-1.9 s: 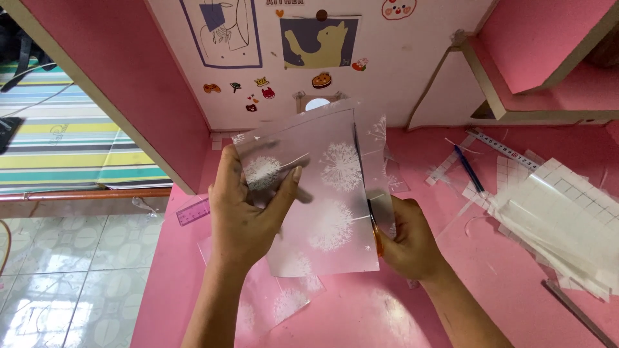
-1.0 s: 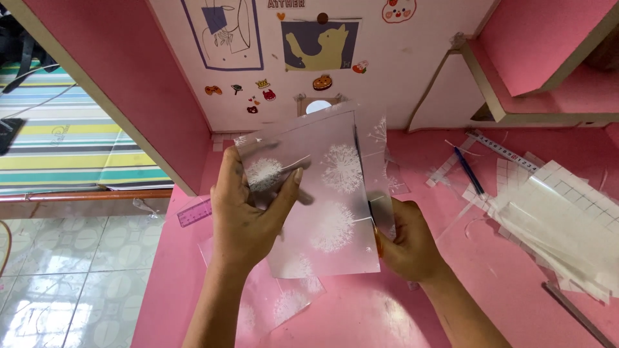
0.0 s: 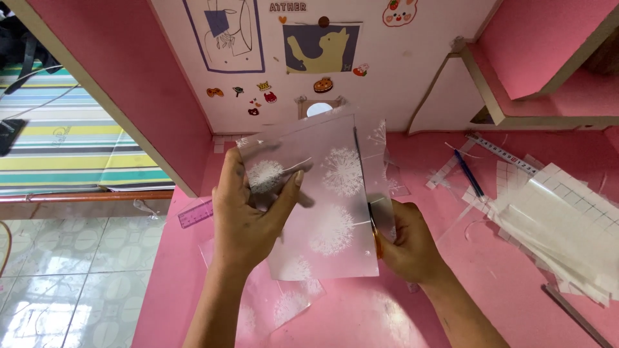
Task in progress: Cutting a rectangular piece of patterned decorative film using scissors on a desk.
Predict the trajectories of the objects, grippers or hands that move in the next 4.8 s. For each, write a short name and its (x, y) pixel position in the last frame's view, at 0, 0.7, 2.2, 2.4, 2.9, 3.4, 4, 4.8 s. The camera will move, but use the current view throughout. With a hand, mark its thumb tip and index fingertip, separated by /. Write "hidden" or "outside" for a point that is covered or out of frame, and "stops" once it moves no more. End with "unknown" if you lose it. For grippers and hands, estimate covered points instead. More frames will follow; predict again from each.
translucent dandelion-patterned film sheet: (315, 197) (327, 204) (331, 210) (330, 210) (319, 207) (317, 203) (314, 265) (391, 175)
orange and black handled scissors: (373, 222) (380, 214) (382, 207) (382, 206) (387, 183) (416, 171) (376, 215) (485, 180)
left hand: (297, 179)/(276, 154) (307, 185)/(289, 159) (315, 189)/(295, 156) (315, 189)/(296, 155) (310, 186)/(286, 151) (302, 176)/(292, 157) (334, 254)/(330, 246) (351, 229)/(347, 209)
right hand: (360, 224)/(366, 236) (365, 220)/(364, 224) (370, 218)/(365, 222) (367, 217)/(367, 229) (383, 201)/(381, 219) (394, 185)/(385, 176) (355, 247)/(354, 211) (430, 192)/(449, 162)

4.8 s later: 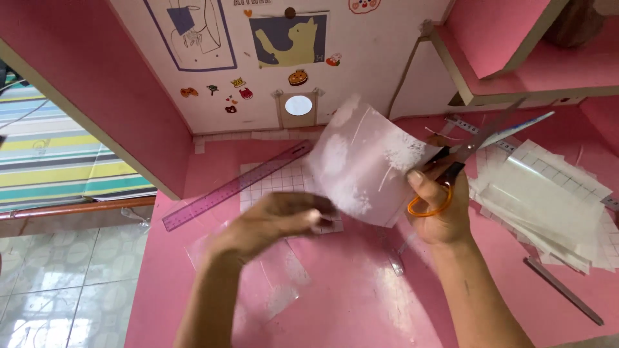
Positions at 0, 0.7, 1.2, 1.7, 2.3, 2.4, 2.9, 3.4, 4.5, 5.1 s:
translucent dandelion-patterned film sheet: (368, 162) (312, 170) (334, 212) (323, 194) (206, 149) (205, 150) (210, 153) (214, 154) stops
orange and black handled scissors: (457, 159) (407, 161) (409, 167) (416, 152) (327, 200) stops
left hand: (328, 218)/(328, 199) (326, 182)/(329, 187) (328, 216)/(339, 206) (332, 230)/(345, 225) (282, 168)/(245, 128) (280, 167)/(241, 129) (294, 174)/(249, 130) (300, 177)/(250, 130) stops
right hand: (405, 176)/(422, 146) (360, 172)/(379, 155) (369, 186)/(385, 159) (378, 169)/(400, 169) (315, 221)/(303, 193) (316, 222)/(301, 198) (314, 226)/(301, 209) (319, 223)/(305, 208) stops

